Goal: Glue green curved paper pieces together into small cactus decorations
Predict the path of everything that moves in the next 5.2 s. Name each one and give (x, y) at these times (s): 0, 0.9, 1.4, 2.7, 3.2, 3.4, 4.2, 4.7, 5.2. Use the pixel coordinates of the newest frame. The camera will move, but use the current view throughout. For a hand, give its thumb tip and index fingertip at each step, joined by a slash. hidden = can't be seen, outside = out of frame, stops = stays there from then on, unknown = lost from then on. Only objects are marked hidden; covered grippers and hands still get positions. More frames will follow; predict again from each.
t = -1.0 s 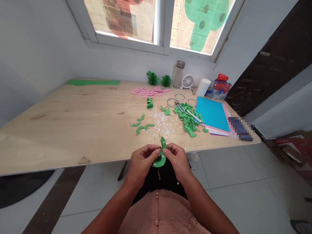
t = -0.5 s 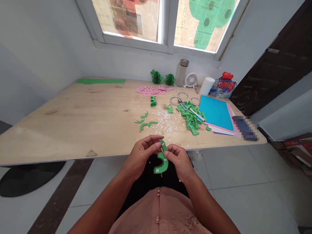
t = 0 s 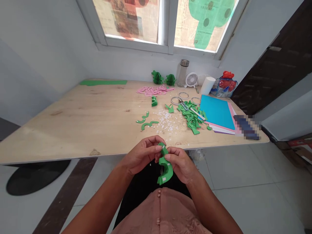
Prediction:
stack of green curved paper pieces: (165, 166) (160, 122) (156, 114) (155, 117) (154, 117) (156, 116) (160, 110) (162, 108) (164, 107)
left hand: (163, 148)/(163, 146) (158, 109)/(159, 111) (155, 103)/(156, 105) (156, 105)/(157, 108) (156, 105)/(157, 108) (155, 104)/(157, 106) (159, 107)/(158, 110) (152, 105)/(151, 108) (148, 121)/(149, 122)
right hand: (164, 157)/(162, 157) (158, 115)/(159, 119) (161, 103)/(160, 105) (158, 109)/(155, 107) (158, 109)/(154, 107) (159, 109)/(158, 103) (161, 105)/(163, 107) (162, 104)/(164, 107) (164, 104)/(165, 107)

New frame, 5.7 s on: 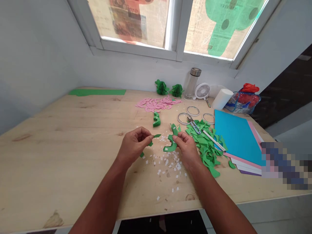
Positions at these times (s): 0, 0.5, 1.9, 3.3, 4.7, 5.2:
stack of green curved paper pieces: (172, 140) (170, 141) (170, 146) (164, 148) stops
single green curved paper piece: (152, 139) (165, 144) (168, 146) (163, 147) stops
left hand: (155, 138)/(151, 140) (166, 142)/(165, 146) (167, 143)/(166, 141) (163, 138)/(159, 140) (162, 138)/(156, 136) (161, 138)/(160, 134)
right hand: (172, 136)/(173, 138) (168, 138)/(169, 140) (168, 139)/(170, 140) (162, 144)/(165, 145) (161, 145)/(162, 147) (161, 145)/(162, 147)

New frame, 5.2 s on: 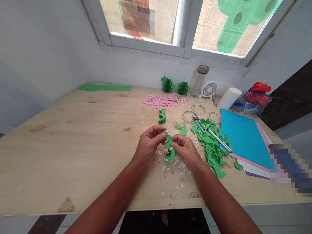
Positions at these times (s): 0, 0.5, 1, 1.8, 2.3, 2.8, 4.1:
stack of green curved paper pieces: (169, 146) (169, 146) (168, 144) (175, 138) (175, 138) (176, 138) (174, 140)
left hand: (168, 135)/(166, 131) (168, 135)/(165, 132) (167, 134)/(164, 132) (175, 141)/(175, 136) (176, 141)/(177, 138) (174, 141)/(175, 136) (174, 141)/(171, 139)
right hand: (167, 142)/(169, 144) (168, 142)/(167, 143) (166, 144)/(167, 141) (174, 138)/(174, 135) (175, 138)/(174, 136) (174, 138)/(174, 135) (174, 137)/(173, 138)

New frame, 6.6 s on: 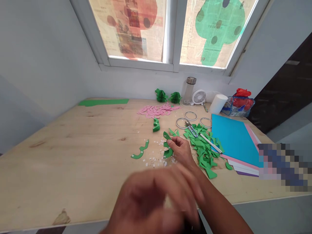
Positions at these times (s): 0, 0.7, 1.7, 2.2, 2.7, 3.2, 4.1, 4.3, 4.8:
left hand: (176, 169)/(179, 179) (165, 139)/(164, 134) (163, 141)/(162, 135) (164, 141)/(163, 138) (165, 142)/(164, 145) (161, 140)/(161, 139) (159, 139)/(161, 141) (159, 138)/(160, 140) (162, 137)/(164, 138)

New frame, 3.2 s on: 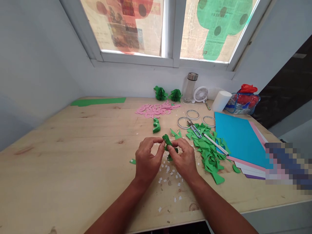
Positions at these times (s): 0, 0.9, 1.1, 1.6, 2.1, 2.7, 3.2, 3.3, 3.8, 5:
stack of green curved paper pieces: (168, 146) (167, 148) (167, 148) (169, 149) (169, 150) (167, 151) (167, 153) (167, 153) (168, 160) (175, 145)
left hand: (164, 143)/(163, 143) (161, 143)/(163, 145) (160, 142)/(162, 143) (164, 141)/(166, 141) (169, 144)/(170, 139) (167, 142)/(167, 142) (166, 142)/(165, 144) (167, 142)/(166, 143) (166, 148)/(166, 141) (173, 147)/(172, 148)
right hand: (169, 146)/(168, 149) (168, 148)/(165, 148) (168, 146)/(166, 148) (169, 144)/(168, 146) (168, 145)/(167, 146) (166, 146)/(166, 147) (166, 147)/(166, 148) (166, 147)/(167, 148) (167, 151)/(166, 152) (177, 139)/(178, 140)

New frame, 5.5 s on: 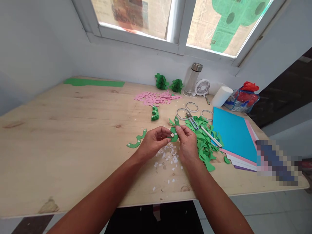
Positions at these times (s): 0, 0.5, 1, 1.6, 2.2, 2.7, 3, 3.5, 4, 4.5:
stack of green curved paper pieces: (175, 131) (172, 126) (171, 127) (170, 131) (170, 133) stops
left hand: (174, 141)/(172, 136) (172, 137)/(169, 132) (167, 133)/(167, 125) (168, 134)/(169, 131) (169, 134)/(169, 131) (168, 133)/(168, 131) (168, 132)/(167, 131) (166, 128)/(166, 131) (168, 131)/(167, 132) (165, 131)/(168, 130)
right hand: (176, 127)/(176, 128) (173, 129)/(172, 128) (170, 130)/(171, 131) (172, 129)/(169, 133) (174, 127)/(169, 132) (173, 128)/(168, 132) (172, 128)/(166, 132) (171, 128)/(165, 134) (171, 129)/(167, 133) (172, 128)/(168, 131)

